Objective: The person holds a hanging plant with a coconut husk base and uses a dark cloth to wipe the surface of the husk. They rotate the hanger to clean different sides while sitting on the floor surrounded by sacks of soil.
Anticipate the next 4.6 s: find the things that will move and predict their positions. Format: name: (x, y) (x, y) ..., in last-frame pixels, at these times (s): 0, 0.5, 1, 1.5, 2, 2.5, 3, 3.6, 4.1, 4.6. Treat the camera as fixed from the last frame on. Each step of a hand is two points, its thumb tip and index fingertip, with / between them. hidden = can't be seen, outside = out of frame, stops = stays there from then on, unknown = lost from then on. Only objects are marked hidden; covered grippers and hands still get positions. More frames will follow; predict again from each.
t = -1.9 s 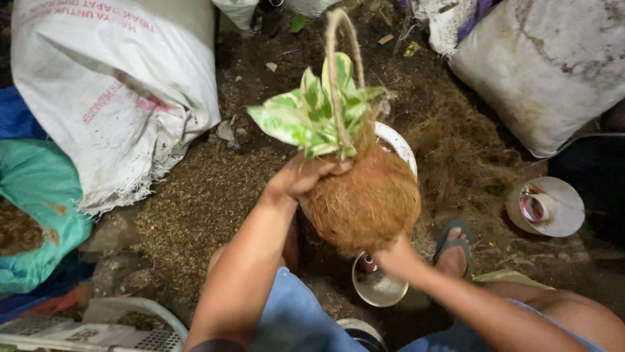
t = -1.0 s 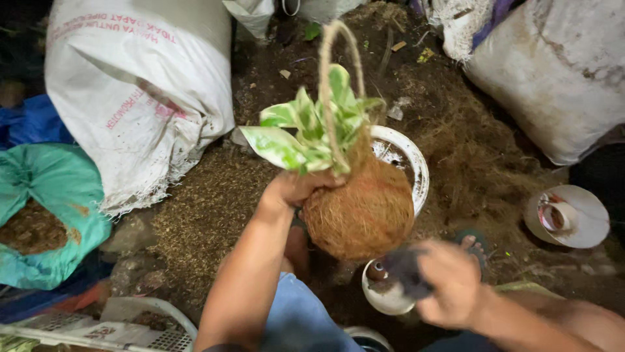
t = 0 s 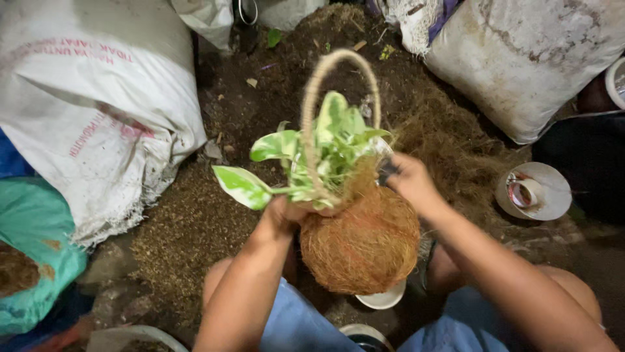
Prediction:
coconut husk ball plant with rope hanger: (357, 225) (332, 191) (347, 201) (357, 223) (334, 176) (366, 215) (349, 182) (351, 184) (364, 219) (363, 205)
left hand: (330, 199)/(331, 190) (314, 173)/(320, 150) (308, 189)/(326, 162) (348, 209)/(355, 188) (332, 154)/(331, 142) (350, 192)/(359, 170) (348, 169)/(348, 157) (313, 169)/(321, 161) (329, 193)/(340, 180) (336, 211)/(340, 187)
right hand: (378, 181)/(369, 174) (390, 240)/(384, 226) (354, 248)/(352, 240) (393, 164)/(387, 159) (366, 254)/(357, 248) (388, 177)/(381, 172) (377, 234)/(370, 220) (361, 236)/(355, 216) (395, 170)/(388, 167) (408, 162)/(399, 153)

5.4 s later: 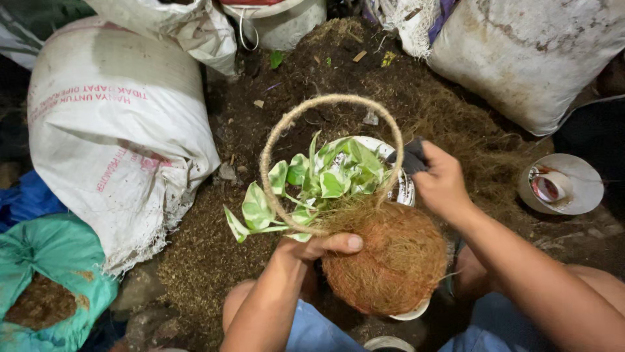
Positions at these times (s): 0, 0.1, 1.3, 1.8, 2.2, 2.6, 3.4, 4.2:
coconut husk ball plant with rope hanger: (381, 242) (380, 232) (347, 206) (365, 224) (345, 204) (370, 230) (370, 220) (355, 221)
left hand: (358, 239)/(366, 192) (350, 233)/(358, 186) (346, 200)/(344, 175) (353, 220)/(359, 179) (341, 194)/(342, 162) (361, 224)/(367, 187) (372, 227)/(373, 190) (357, 220)/(373, 173)
right hand: (408, 165)/(403, 157) (387, 195)/(379, 182) (394, 292)/(388, 277) (386, 200)/(375, 193) (398, 280)/(399, 263) (408, 175)/(398, 165) (408, 181)/(396, 168) (409, 196)/(400, 187)

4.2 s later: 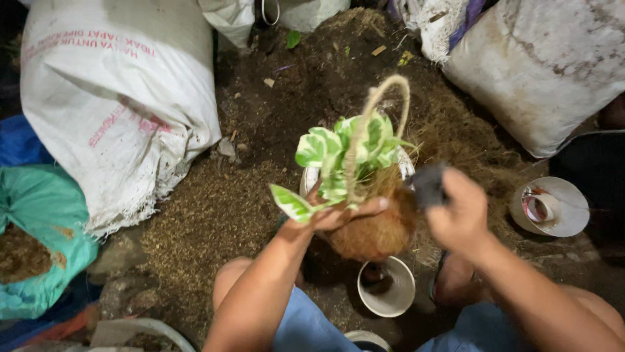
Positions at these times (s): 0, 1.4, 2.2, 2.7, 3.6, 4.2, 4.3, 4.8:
coconut husk ball plant with rope hanger: (369, 213) (358, 156) (374, 169) (398, 201) (368, 180) (390, 209) (384, 201) (383, 204)
left hand: (373, 211)/(392, 168) (314, 152)/(345, 137) (337, 165)/(358, 147) (364, 197)/(382, 167) (321, 161)/(356, 145) (344, 182)/(376, 164) (336, 175)/(367, 157) (348, 175)/(375, 165)
right hand: (423, 196)/(415, 185) (364, 213)/(359, 194) (371, 241)/(361, 229) (432, 145)/(425, 136) (380, 218)/(371, 210) (425, 157)/(415, 147) (396, 193)/(387, 184) (450, 181)/(442, 173)

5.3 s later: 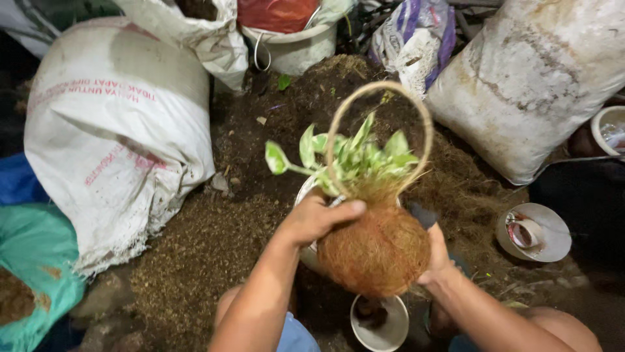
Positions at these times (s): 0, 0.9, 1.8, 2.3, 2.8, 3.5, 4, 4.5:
coconut husk ball plant with rope hanger: (373, 235) (383, 181) (389, 223) (383, 220) (400, 226) (391, 212) (385, 186) (390, 215)
left hand: (357, 210)/(356, 194) (297, 184)/(348, 168) (343, 196)/(354, 198) (338, 202)/(347, 193) (344, 200)/(368, 190) (327, 188)/(376, 189) (338, 193)/(348, 173) (342, 183)/(355, 176)
right hand: (422, 208)/(382, 208) (421, 203)/(412, 180) (426, 203)/(406, 195) (434, 193)/(402, 192) (442, 181)/(398, 184) (457, 176)/(410, 172) (427, 193)/(416, 183) (421, 203)/(414, 188)

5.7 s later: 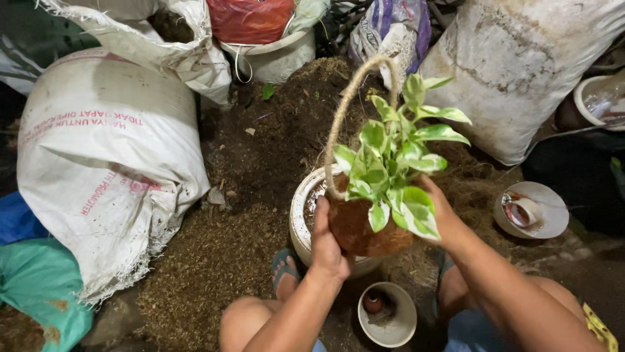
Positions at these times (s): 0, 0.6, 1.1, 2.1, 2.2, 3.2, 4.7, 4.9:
left hand: (321, 199)/(349, 188) (313, 190)/(339, 178) (313, 198)/(337, 186) (294, 188)/(337, 169) (289, 189)/(335, 169) (305, 191)/(348, 178) (297, 192)/(344, 176) (306, 194)/(348, 177)
right hand: (394, 203)/(394, 180) (420, 183)/(405, 172) (415, 174)/(386, 167) (409, 183)/(376, 177) (410, 181)/(376, 174) (423, 168)/(399, 159) (415, 171)/(389, 175) (416, 167)/(391, 165)

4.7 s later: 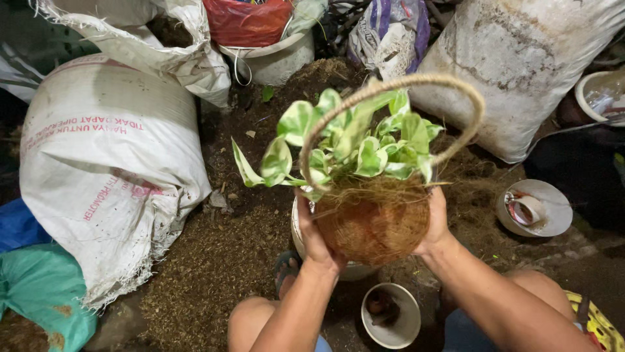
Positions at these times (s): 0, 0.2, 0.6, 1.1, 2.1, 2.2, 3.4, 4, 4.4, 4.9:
coconut husk ball plant with rope hanger: (372, 207) (378, 213) (379, 199) (362, 199) (373, 221) (368, 216) (358, 194) (361, 191) (395, 184) (384, 192)
left hand: (299, 192)/(345, 177) (308, 195)/(349, 178) (304, 195)/(341, 179) (311, 196)/(333, 182) (319, 198)/(351, 197) (318, 197)/(353, 192) (313, 209)/(313, 184) (310, 202)/(326, 183) (319, 183)/(343, 170) (328, 177)/(358, 164)
right hand: (416, 172)/(390, 175) (417, 167)/(392, 165) (430, 165)/(393, 177) (423, 175)/(396, 181) (419, 167)/(393, 175) (417, 169)/(394, 176) (365, 204)/(384, 153) (391, 192)/(401, 149) (459, 165)/(432, 138) (461, 170)/(415, 148)

